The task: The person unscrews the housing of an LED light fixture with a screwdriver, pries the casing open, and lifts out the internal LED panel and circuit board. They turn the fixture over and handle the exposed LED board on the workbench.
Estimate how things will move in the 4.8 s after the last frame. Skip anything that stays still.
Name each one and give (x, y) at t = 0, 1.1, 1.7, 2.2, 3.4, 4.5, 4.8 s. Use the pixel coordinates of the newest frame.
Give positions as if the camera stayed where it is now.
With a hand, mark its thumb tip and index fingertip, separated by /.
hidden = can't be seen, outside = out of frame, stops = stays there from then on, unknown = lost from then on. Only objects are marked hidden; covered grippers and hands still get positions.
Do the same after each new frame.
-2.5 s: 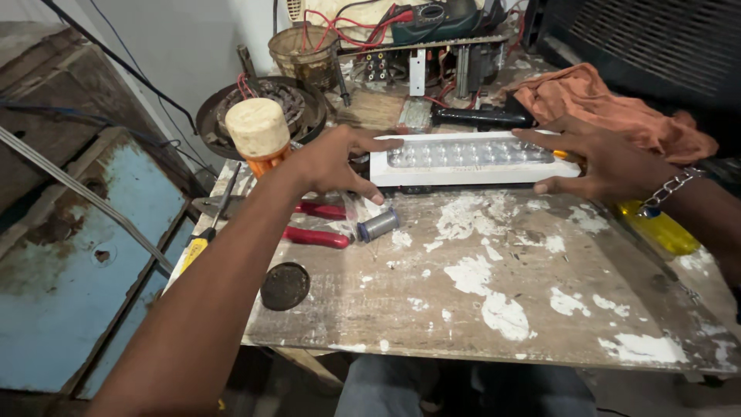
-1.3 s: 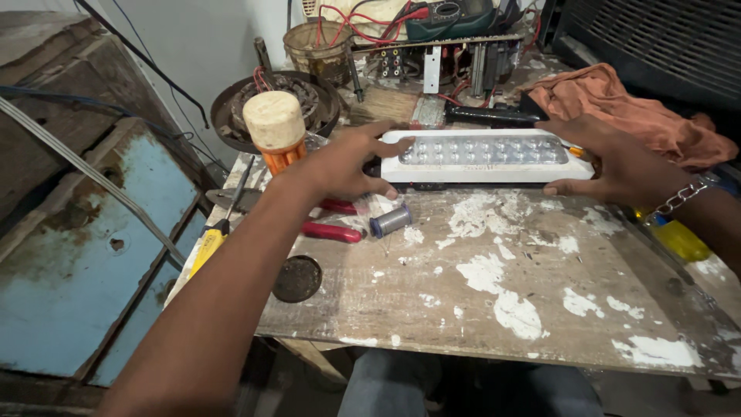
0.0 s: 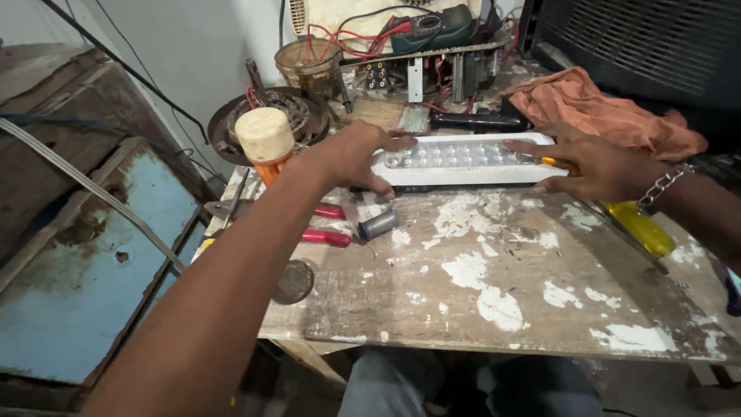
black and white LED light fixture: (468, 163) (478, 142) (506, 141) (525, 206) (514, 311) (501, 345) (508, 348)
small orange screwdriver: (551, 161) (562, 163) (671, 99) (659, 144) (652, 256) (535, 343) (527, 336)
left hand: (383, 193)/(411, 142) (409, 157)/(411, 122) (414, 115)/(403, 135) (430, 182)/(402, 229) (427, 386)/(386, 278) (426, 391)/(385, 293) (432, 387)/(412, 295)
right hand: (537, 194)/(505, 144) (547, 171)/(540, 114) (635, 83)/(608, 86) (623, 148)/(637, 192) (620, 256)/(627, 276) (515, 398)/(493, 296) (519, 400)/(487, 293)

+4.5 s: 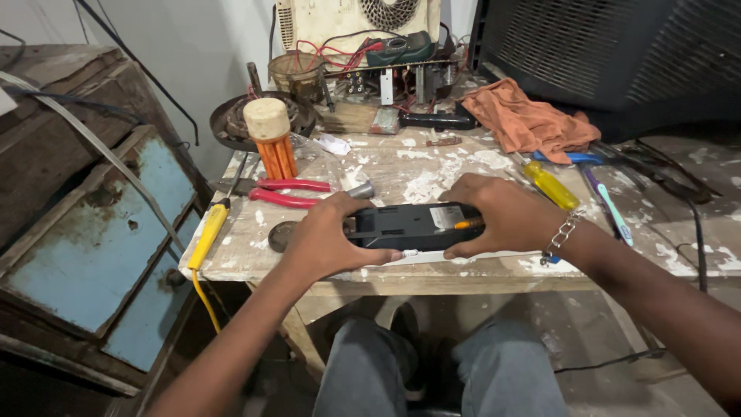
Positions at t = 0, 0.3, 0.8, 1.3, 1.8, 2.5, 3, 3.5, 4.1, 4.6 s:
small orange screwdriver: (463, 225) (458, 222) (459, 222) (455, 216) (454, 214) (454, 206) (454, 205) (456, 204) (457, 210) (458, 213)
left hand: (395, 260)/(366, 209) (399, 259)/(384, 203) (403, 275)/(396, 254) (396, 265)/(397, 201) (395, 270)/(400, 242) (400, 262)/(398, 240) (392, 262)/(404, 238) (404, 248)/(405, 232) (398, 255)/(392, 232) (406, 265)/(402, 243)

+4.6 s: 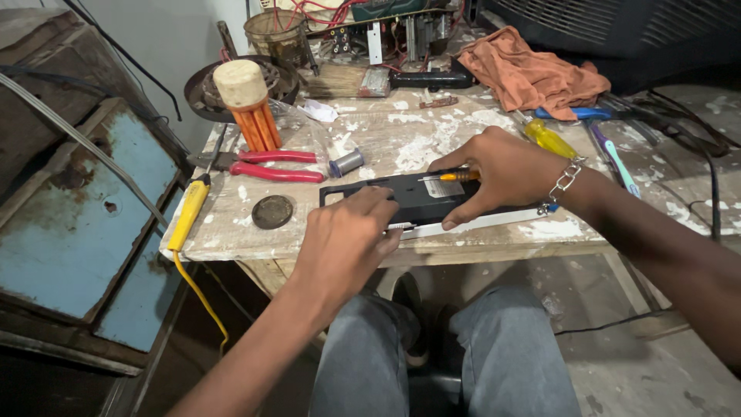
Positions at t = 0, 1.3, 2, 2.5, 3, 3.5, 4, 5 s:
small orange screwdriver: (450, 177) (457, 184) (457, 194) (459, 196) (456, 192) (454, 191) (449, 197) (437, 182)
left hand: (392, 237)/(388, 214) (392, 249)/(388, 203) (393, 236)/(387, 198) (387, 232)/(385, 193) (376, 231)/(363, 190) (357, 235)/(308, 206) (359, 226)/(327, 207) (370, 229)/(369, 145)
right hand: (452, 232)/(436, 174) (452, 235)/(436, 172) (447, 227)/(415, 177) (445, 224)/(418, 186) (439, 227)/(414, 185) (434, 226)/(408, 183) (436, 234)/(403, 176) (436, 222)/(403, 173)

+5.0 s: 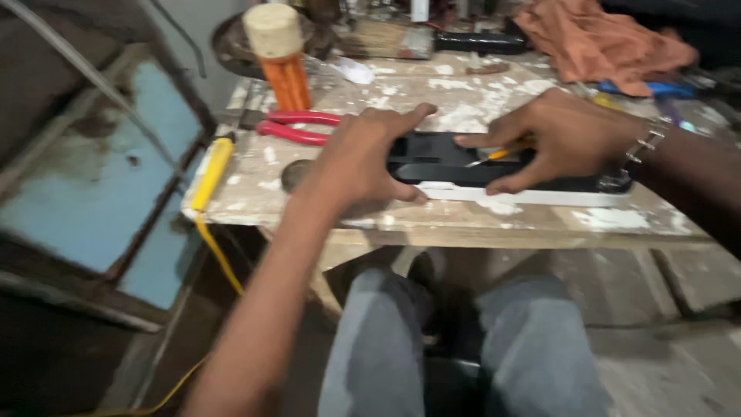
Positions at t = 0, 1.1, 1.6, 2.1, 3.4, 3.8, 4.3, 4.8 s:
black and white LED light fixture: (492, 168) (518, 163) (522, 164) (510, 164) (517, 168) stops
small orange screwdriver: (499, 154) (630, 155) (645, 154) (634, 161) (623, 165) (492, 186) (493, 198) (501, 196)
left hand: (416, 203)/(424, 104) (440, 194)/(439, 126) (439, 204)/(434, 129) (420, 177)/(425, 130) (415, 187)/(415, 139) (411, 187)/(405, 149) (412, 206)/(428, 132) (406, 210)/(420, 127)
right hand: (493, 201)/(457, 142) (640, 203)/(620, 132) (639, 210)/(612, 131) (617, 210)/(583, 135) (595, 210)/(575, 138) (476, 207)/(434, 147) (485, 207)/(438, 151) (484, 209)/(445, 148)

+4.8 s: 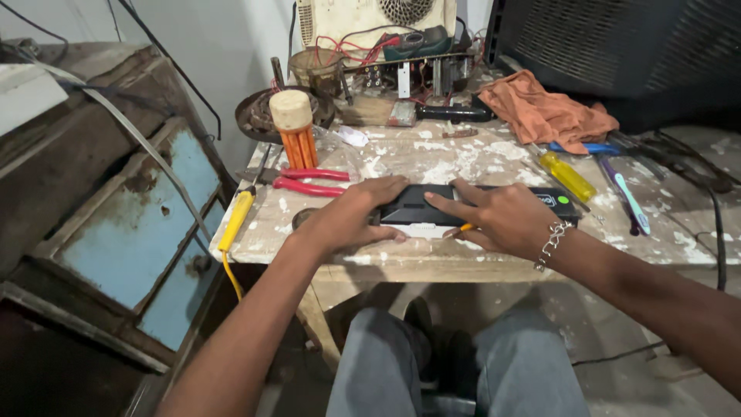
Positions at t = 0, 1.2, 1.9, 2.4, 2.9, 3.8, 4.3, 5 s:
black and white LED light fixture: (472, 210) (463, 194) (467, 201) (475, 201) (476, 203) (475, 202) (482, 203) (505, 202)
small orange screwdriver: (465, 228) (461, 215) (461, 217) (461, 219) (460, 217) (464, 211) (468, 217) (605, 202)
left hand: (397, 241)/(405, 180) (412, 222)/(407, 161) (413, 228)/(408, 172) (429, 233)/(423, 165) (410, 231)/(415, 179) (425, 225)/(426, 179) (411, 222)/(427, 192) (431, 225)/(443, 193)
right hand: (455, 238)/(423, 195) (440, 229)/(421, 184) (441, 233)/(411, 186) (448, 237)/(418, 188) (450, 237)/(421, 186) (455, 224)/(426, 192) (459, 231)/(436, 191) (589, 229)/(561, 178)

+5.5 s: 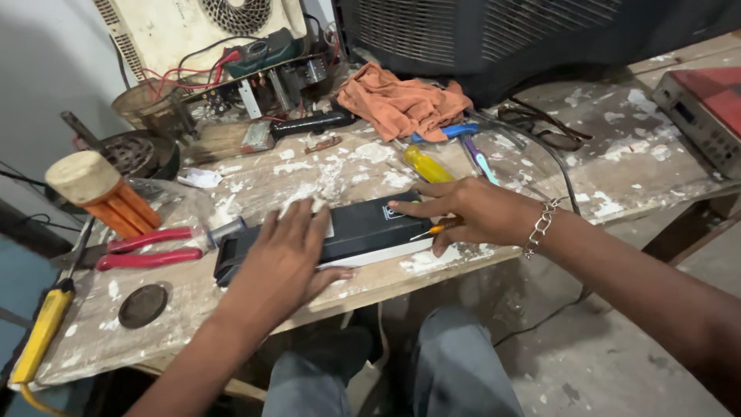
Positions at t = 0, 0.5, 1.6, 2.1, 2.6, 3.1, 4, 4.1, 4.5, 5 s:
black and white LED light fixture: (330, 241) (349, 232) (338, 217) (274, 239) (196, 285) (200, 218) (181, 206) (197, 200) (230, 172) (226, 193)
small orange screwdriver: (437, 229) (453, 235) (450, 235) (416, 278) (331, 313) (350, 272) (359, 277) (366, 241) (400, 201) (354, 220)
left hand: (349, 273)/(318, 207) (424, 247)/(401, 184) (402, 252)/(387, 165) (372, 277)/(316, 205) (255, 354)/(194, 262) (304, 284)/(238, 188) (166, 191)/(136, 178) (172, 163)/(148, 167) (219, 75)/(204, 114) (117, 112)/(141, 107)
right hand: (440, 250)/(390, 207) (460, 226)/(415, 190) (437, 222)/(414, 176) (374, 257)/(364, 195) (298, 298)/(253, 238) (314, 249)/(289, 171) (295, 259)/(320, 136) (312, 236)/(323, 152) (342, 183)/(353, 171) (305, 204)/(319, 240)

